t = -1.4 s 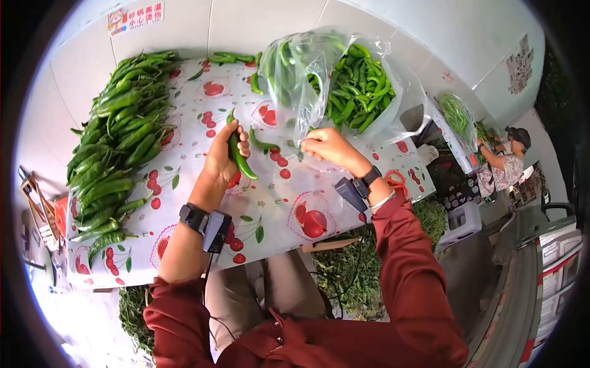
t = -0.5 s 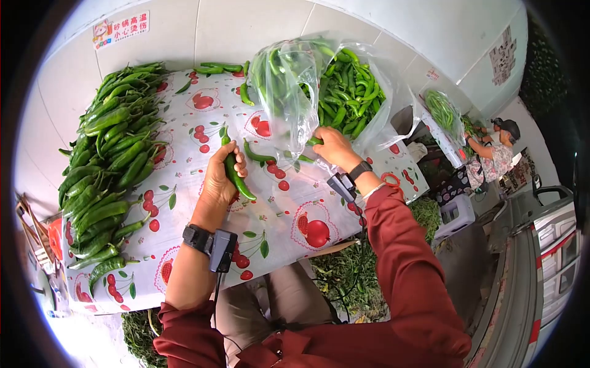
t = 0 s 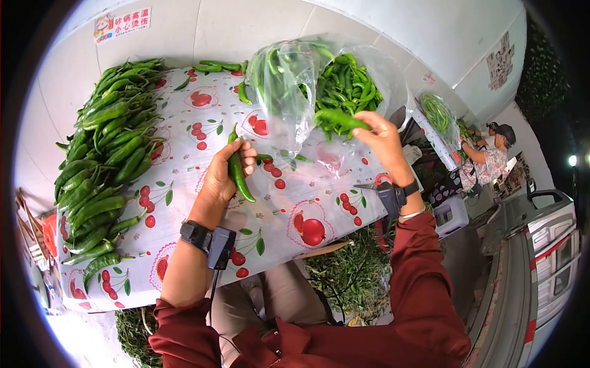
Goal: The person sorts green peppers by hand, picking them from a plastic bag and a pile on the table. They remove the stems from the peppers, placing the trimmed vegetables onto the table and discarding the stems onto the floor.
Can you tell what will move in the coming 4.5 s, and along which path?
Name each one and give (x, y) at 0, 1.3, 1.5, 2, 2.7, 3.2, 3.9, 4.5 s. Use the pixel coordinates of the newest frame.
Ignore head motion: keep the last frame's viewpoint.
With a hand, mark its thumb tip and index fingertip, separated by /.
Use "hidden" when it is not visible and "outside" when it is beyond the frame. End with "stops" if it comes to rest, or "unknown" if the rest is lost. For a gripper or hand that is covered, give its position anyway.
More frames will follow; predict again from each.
green pepper with hooked tip: (339, 120) (232, 138) (229, 141) (229, 146) (240, 154) (245, 160) hidden hidden
straight green pepper: hidden hidden hidden (308, 142) (302, 148) (243, 166) stops
left hand: (238, 140)/(246, 145) (232, 146)/(240, 132) (235, 144)/(239, 135) (231, 139)/(238, 134) (238, 139)/(249, 141) (245, 145)/(249, 140) (241, 146)/(243, 141) (241, 147)/(243, 140)
right hand: (355, 131)/(354, 119) (242, 134)/(239, 118) (264, 135)/(255, 124) (318, 154)/(318, 137) (315, 139)/(306, 123) (281, 132)/(276, 122) (315, 117)/(329, 91) (315, 117)/(324, 88)

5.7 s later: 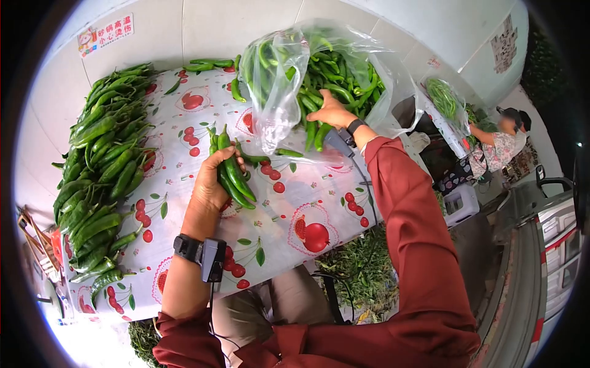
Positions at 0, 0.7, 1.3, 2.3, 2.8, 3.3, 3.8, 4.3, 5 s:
handful of green peppers: (318, 127) (278, 155) (287, 158) stops
long curved green pepper: hidden hidden hidden (291, 136) (320, 134) (314, 130) (253, 164) (256, 177) (256, 178)
left hand: (231, 150)/(236, 144) (226, 147)/(230, 143) (218, 146)/(225, 143) (218, 147)/(225, 142) (220, 146)/(226, 142) (219, 144)/(231, 142) (214, 145)/(233, 133) (219, 154)/(241, 138) (221, 156)/(237, 140)
right hand: (308, 119)/(320, 93) (282, 151)/(296, 123) (318, 153)/(316, 139) (295, 149)/(296, 134) (331, 114)/(331, 125) (345, 109)/(329, 117) (283, 153)/(272, 149) (290, 169)/(289, 146) (328, 142)/(317, 143)

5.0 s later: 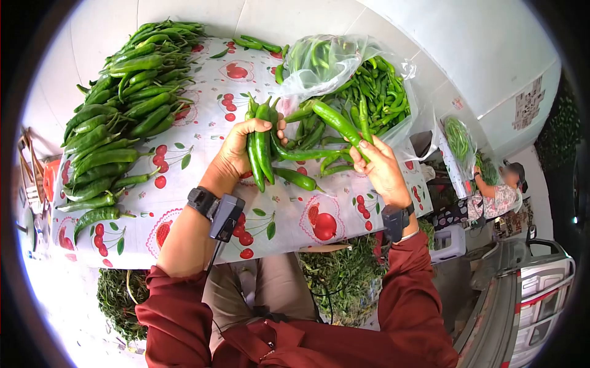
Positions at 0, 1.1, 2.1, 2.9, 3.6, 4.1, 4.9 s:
long green pepper: (254, 156) (256, 155) (256, 153) (225, 85) (116, 49) hidden hidden
straight green pepper: (264, 144) (267, 142) (267, 145) (239, 73) (126, 51) hidden hidden
large green pepper: (337, 122) (285, 144) (283, 147) (247, 81) (135, 52) hidden hidden
slender green pepper: (364, 120) (315, 108) (274, 141) (243, 78) hidden hidden hidden
left hand: (267, 125)/(281, 116) (275, 126)/(284, 120) (277, 127)/(282, 124) (245, 50)/(249, 53) (141, 70)/(136, 34) (135, 88)/(142, 59) (155, 114)/(151, 61)
right hand: (363, 141)/(352, 140) (334, 119)/(330, 104) (326, 186)/(327, 170) (347, 217)/(348, 207) stops

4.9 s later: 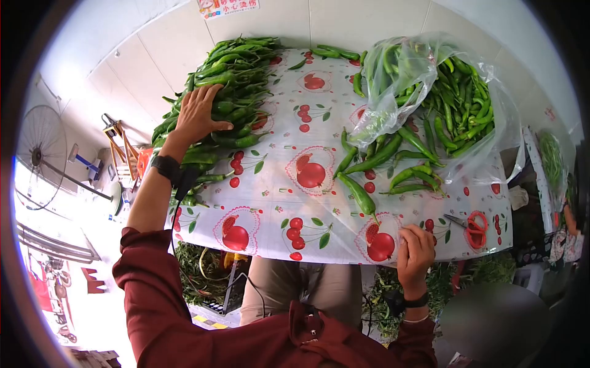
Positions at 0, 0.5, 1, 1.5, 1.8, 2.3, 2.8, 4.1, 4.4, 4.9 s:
small bunch of green peppers: (335, 52) (335, 52) (335, 52) (335, 52) (335, 52) (335, 52) (335, 52) (345, 59) (337, 63) (338, 106)
left hand: (230, 126)/(220, 83) (225, 131)/(216, 83) (297, 136)/(299, 126) (329, 128)/(330, 143) (319, 126)/(323, 139) (359, 77)/(347, 76) (359, 85)/(347, 84) (332, 64)/(338, 54) (327, 71)/(326, 60) (328, 116)/(327, 107)

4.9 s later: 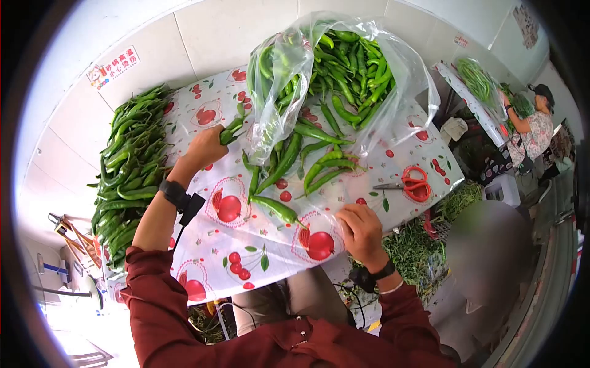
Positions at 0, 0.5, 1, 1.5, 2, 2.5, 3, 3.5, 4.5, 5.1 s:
small bunch of green peppers: (230, 132) (226, 159) (293, 195) (340, 189) (452, 172) (416, 159) stops
left hand: (223, 146)/(220, 138) (215, 181)/(221, 163) (312, 193)/(312, 176) (358, 199)/(358, 192) (288, 163)/(304, 162) (207, 152)/(221, 152) (204, 157)/(217, 155) (208, 158)/(219, 155) (213, 156)/(223, 151) (214, 156)/(223, 151)
right hand: (344, 220)/(342, 215) (344, 222)/(344, 219) (327, 234)/(338, 206) (335, 233)/(346, 191) (439, 189)/(449, 173) (424, 175)/(427, 150) (434, 154)/(434, 146) (329, 194)/(330, 173) (345, 211)/(350, 208) (347, 211)/(350, 208)

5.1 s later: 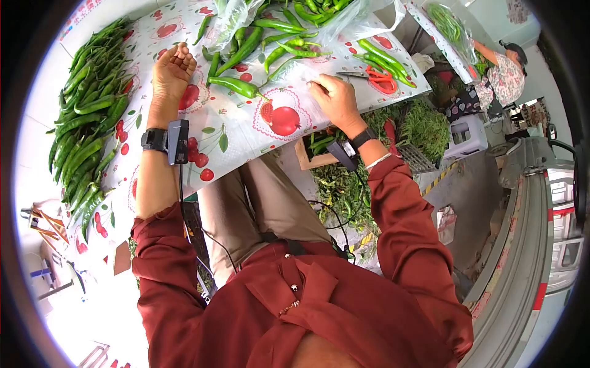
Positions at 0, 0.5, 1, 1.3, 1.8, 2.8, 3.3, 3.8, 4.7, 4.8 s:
clear plastic bag of green peppers: (304, 13) (304, 13) (304, 13) (304, 13) (304, 13) (304, 13) outside outside outside outside
right hand: (312, 86)/(315, 85) (312, 87)/(314, 84) (312, 85)/(317, 86) (315, 85)/(319, 88) (314, 85)/(317, 85) (313, 84)/(318, 85) (312, 84)/(314, 82) outside outside outside

